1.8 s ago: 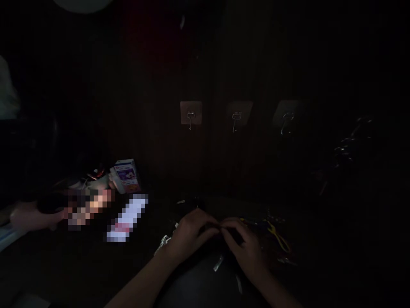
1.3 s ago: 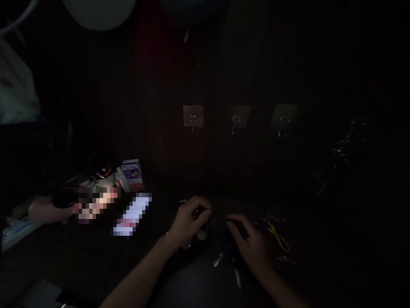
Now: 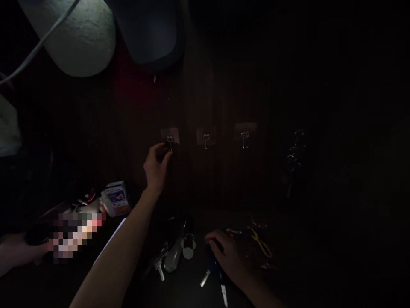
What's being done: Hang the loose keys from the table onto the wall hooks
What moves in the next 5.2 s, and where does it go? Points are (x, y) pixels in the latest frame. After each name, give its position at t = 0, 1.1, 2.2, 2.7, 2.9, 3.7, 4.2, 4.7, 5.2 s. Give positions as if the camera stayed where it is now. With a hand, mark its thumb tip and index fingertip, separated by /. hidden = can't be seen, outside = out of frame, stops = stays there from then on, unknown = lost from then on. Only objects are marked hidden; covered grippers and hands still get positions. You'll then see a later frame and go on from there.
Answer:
small keys on a ring: hidden hidden hidden hidden (178, 224) (200, 234) (203, 234) (200, 238) (191, 224)
left hand: (171, 154)/(165, 144) (171, 182)/(164, 173) (172, 230)/(179, 227) (173, 219)/(174, 220) (177, 216)/(177, 218) (197, 225)/(195, 227) (199, 233)/(200, 225) (198, 228)/(199, 229) (187, 216)/(190, 220)
right hand: (211, 241)/(204, 242) (208, 244)/(203, 247) (207, 245)/(202, 248) (208, 246)/(202, 249) (208, 244)/(202, 246) (202, 238)/(207, 239) (207, 235)/(207, 230) (207, 232)/(206, 238) (212, 226)/(209, 234)

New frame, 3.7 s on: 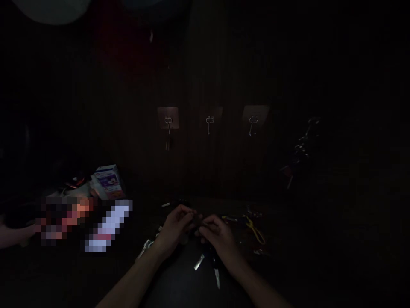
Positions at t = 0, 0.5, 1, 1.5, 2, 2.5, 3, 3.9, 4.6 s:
small keys on a ring: (197, 222) (199, 221) (196, 226) (187, 211) (163, 180) (163, 141) (168, 138) (171, 141) (171, 141)
left hand: (194, 213)/(191, 215) (196, 220)/(197, 212) (195, 216)/(195, 217) (184, 204)/(187, 208) (161, 172)/(161, 169) (161, 138)/(158, 134) (169, 138)/(166, 131) (164, 170)/(161, 162) (158, 200)/(163, 196)
right hand: (199, 226)/(203, 227) (204, 223)/(203, 218) (204, 221)/(203, 226) (210, 215)/(206, 221) (208, 216)/(206, 223) (207, 218)/(205, 226) (205, 220)/(203, 226) stops

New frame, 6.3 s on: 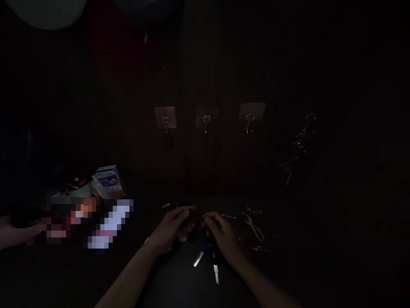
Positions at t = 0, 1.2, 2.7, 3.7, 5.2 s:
dark-headed key on a ring: (192, 221) (207, 224) (204, 221) (200, 228) (168, 136)
left hand: (190, 211)/(195, 208) (200, 233)/(204, 224) (195, 219)/(197, 220) (200, 226)/(196, 230) (171, 137)/(165, 132)
right hand: (205, 217)/(202, 220) (210, 214)/(211, 218) (212, 213)/(208, 213) (204, 225)/(202, 222) (206, 220)/(204, 220)

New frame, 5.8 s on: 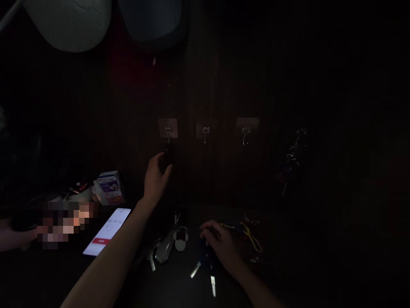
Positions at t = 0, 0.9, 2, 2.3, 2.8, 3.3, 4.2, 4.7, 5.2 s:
small dark keys on a ring: hidden hidden hidden (162, 221) (197, 229) (201, 233) (202, 235) (202, 237) (206, 238)
left hand: (170, 165)/(165, 153) (160, 220)/(164, 218) (154, 222)/(153, 224) (163, 214)/(158, 218) (191, 221)/(187, 226) (196, 231)/(194, 225) (199, 237)/(199, 227) (195, 233)/(200, 226) (202, 249)/(208, 236)
right hand: (203, 230)/(200, 230) (202, 230)/(200, 232) (202, 230)/(200, 232) (202, 230)/(200, 232) (200, 233)/(201, 230) (206, 223)/(210, 228) (208, 231)/(206, 230) (213, 226)/(211, 224) (212, 223)/(211, 219)

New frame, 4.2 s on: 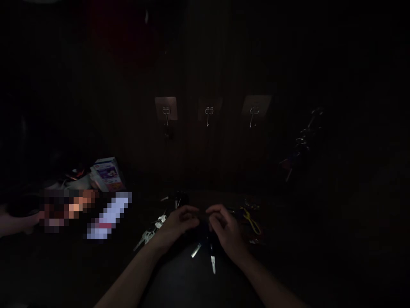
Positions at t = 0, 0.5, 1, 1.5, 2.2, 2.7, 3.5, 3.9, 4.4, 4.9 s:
small dark keys on a ring: (203, 219) (203, 222) (208, 223) (204, 221) (203, 223) (204, 221) (178, 189) (163, 136) (166, 132) (162, 138)
left hand: (200, 221)/(200, 212) (196, 218)/(201, 211) (203, 233)/(209, 220) (201, 226)/(205, 211) (202, 228)/(208, 209) (199, 222)/(205, 216) (177, 180)/(178, 181) (160, 133)/(161, 132) (162, 126)/(164, 126) (155, 129)/(160, 132)
right hand: (210, 216)/(207, 214) (215, 211)/(213, 209) (213, 208)/(213, 205) (206, 212)/(203, 211) (202, 213)/(203, 223) (207, 218)/(204, 220) (205, 214)/(203, 219) (204, 216)/(201, 222) stops

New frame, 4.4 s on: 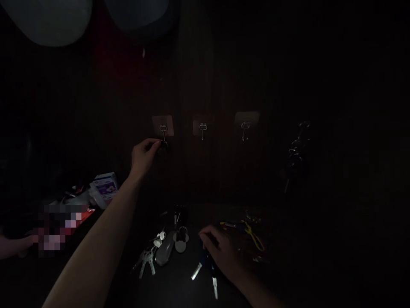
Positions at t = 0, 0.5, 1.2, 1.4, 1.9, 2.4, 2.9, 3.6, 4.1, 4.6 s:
small silver keys on a ring: (160, 238) (160, 238) (160, 238) (160, 238) (160, 238) (160, 238) (160, 238) (158, 236) (156, 234) (162, 226)
left hand: (159, 142)/(161, 142) (153, 146)/(158, 148) (161, 208)/(163, 204) (159, 214)/(162, 210) (163, 222)/(168, 219) (159, 220)/(165, 217) (158, 227)/(161, 230) (159, 246)/(161, 245) (155, 225)/(156, 229) (158, 212)/(158, 215)

